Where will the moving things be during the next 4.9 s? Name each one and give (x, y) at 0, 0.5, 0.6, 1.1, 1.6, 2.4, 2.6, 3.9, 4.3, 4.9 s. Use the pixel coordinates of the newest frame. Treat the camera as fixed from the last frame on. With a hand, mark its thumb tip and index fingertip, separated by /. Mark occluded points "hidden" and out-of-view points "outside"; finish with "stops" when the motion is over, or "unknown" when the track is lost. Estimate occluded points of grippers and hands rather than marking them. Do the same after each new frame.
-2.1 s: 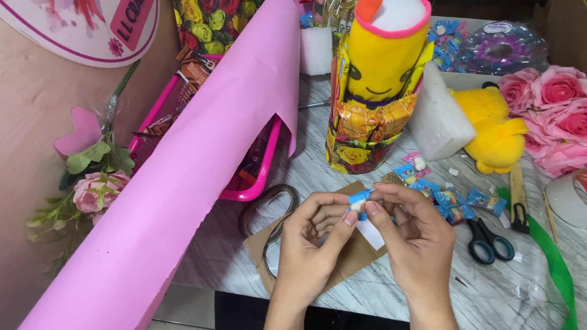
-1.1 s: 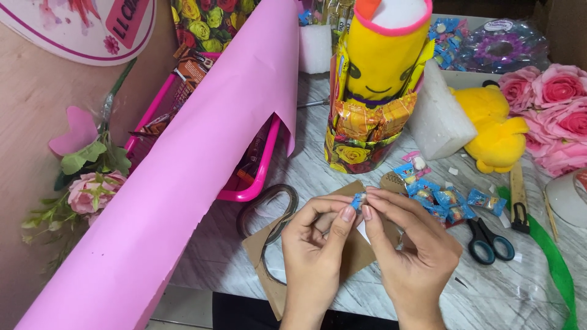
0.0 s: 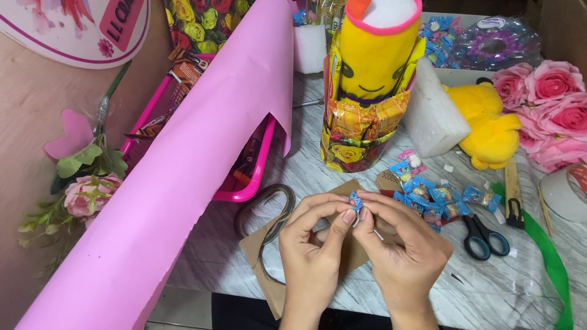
left hand: (351, 212)/(355, 209) (351, 211)/(354, 208) (348, 210)/(350, 207) (351, 211)/(353, 209) (344, 210)/(346, 207) (344, 210)/(346, 208) (344, 209)/(346, 207) (339, 207)/(339, 206) (336, 208)/(327, 198) (358, 210)/(350, 191)
right hand: (363, 204)/(362, 204) (367, 204)/(363, 201) (370, 203)/(366, 200) (363, 205)/(363, 201) (354, 207)/(354, 204) (360, 204)/(355, 202) (359, 206)/(354, 202) (377, 206)/(370, 193) (367, 215)/(366, 205) (370, 207)/(372, 200)

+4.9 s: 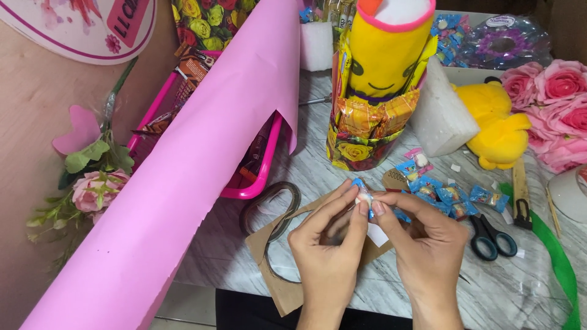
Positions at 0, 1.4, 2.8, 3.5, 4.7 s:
left hand: (365, 208)/(358, 189) (371, 208)/(361, 191) (354, 204)/(359, 192) (357, 200)/(361, 193) (351, 202)/(354, 197)

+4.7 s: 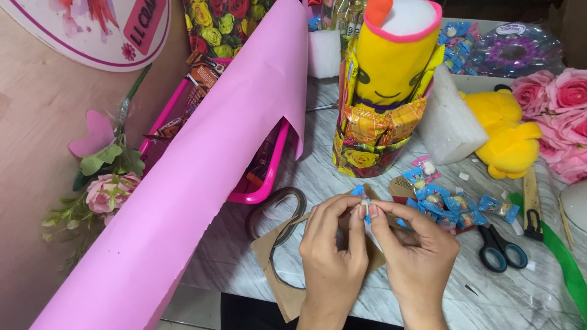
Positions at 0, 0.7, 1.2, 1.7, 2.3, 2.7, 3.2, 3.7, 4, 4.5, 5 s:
blue-wrapped white candy: (363, 204) (362, 203) (353, 207) (356, 206) (357, 211) (358, 213) (386, 200) (489, 189) (479, 192) (461, 195) (405, 206)
left hand: (356, 210)/(359, 204) (356, 209)/(357, 208) (341, 208)/(346, 208) (351, 208)/(354, 209) (344, 207)/(348, 211) (341, 206)/(345, 208) (301, 202)/(313, 207) (306, 206)/(309, 230) (310, 207)/(309, 241) (316, 232)/(314, 215) (376, 230)/(355, 195)
right hand: (375, 208)/(377, 204) (375, 209)/(374, 206) (366, 211)/(367, 205) (372, 210)/(372, 208) (372, 213)/(369, 207) (372, 215)/(369, 208) (404, 205)/(400, 196) (506, 195)/(512, 189) (494, 198)/(496, 189) (476, 202)/(477, 192) (410, 213)/(410, 200)

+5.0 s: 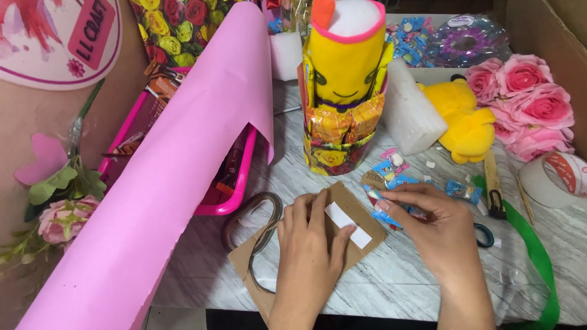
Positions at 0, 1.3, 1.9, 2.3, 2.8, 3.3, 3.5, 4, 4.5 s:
blue-wrapped white candy: (377, 199) (363, 210) stops
black and blue scissors: (480, 233) (467, 228) (482, 226) (385, 214) (376, 210) (374, 209) (377, 209) (383, 204) (371, 200)
left hand: (351, 226)/(328, 194) (348, 226)/(340, 209) (329, 217)/(334, 207) (328, 216)/(337, 214) (329, 216)/(339, 213) (331, 216)/(340, 213) (331, 216)/(340, 212) (332, 214)/(332, 209) (331, 214)/(337, 213)
right hand: (383, 205)/(382, 192) (465, 243)/(477, 227) (488, 243)/(488, 213) (411, 229)/(390, 206) (399, 220)/(371, 199) (396, 217)/(371, 198) (399, 218)/(374, 199) (404, 212)/(373, 193) (401, 195)/(367, 183)

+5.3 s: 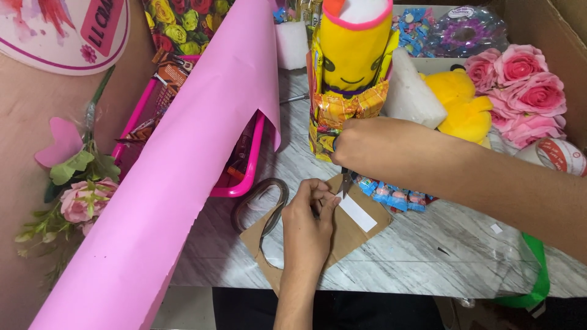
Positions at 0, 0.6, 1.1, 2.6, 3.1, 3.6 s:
black and blue scissors: (347, 176) (342, 180) (340, 184) (378, 196) (372, 190) (373, 192)
right hand: (368, 147)/(369, 163) (350, 144)/(348, 159) (340, 150)/(341, 163) (403, 208)/(380, 182) (389, 201)/(367, 179) (390, 199)/(372, 180)

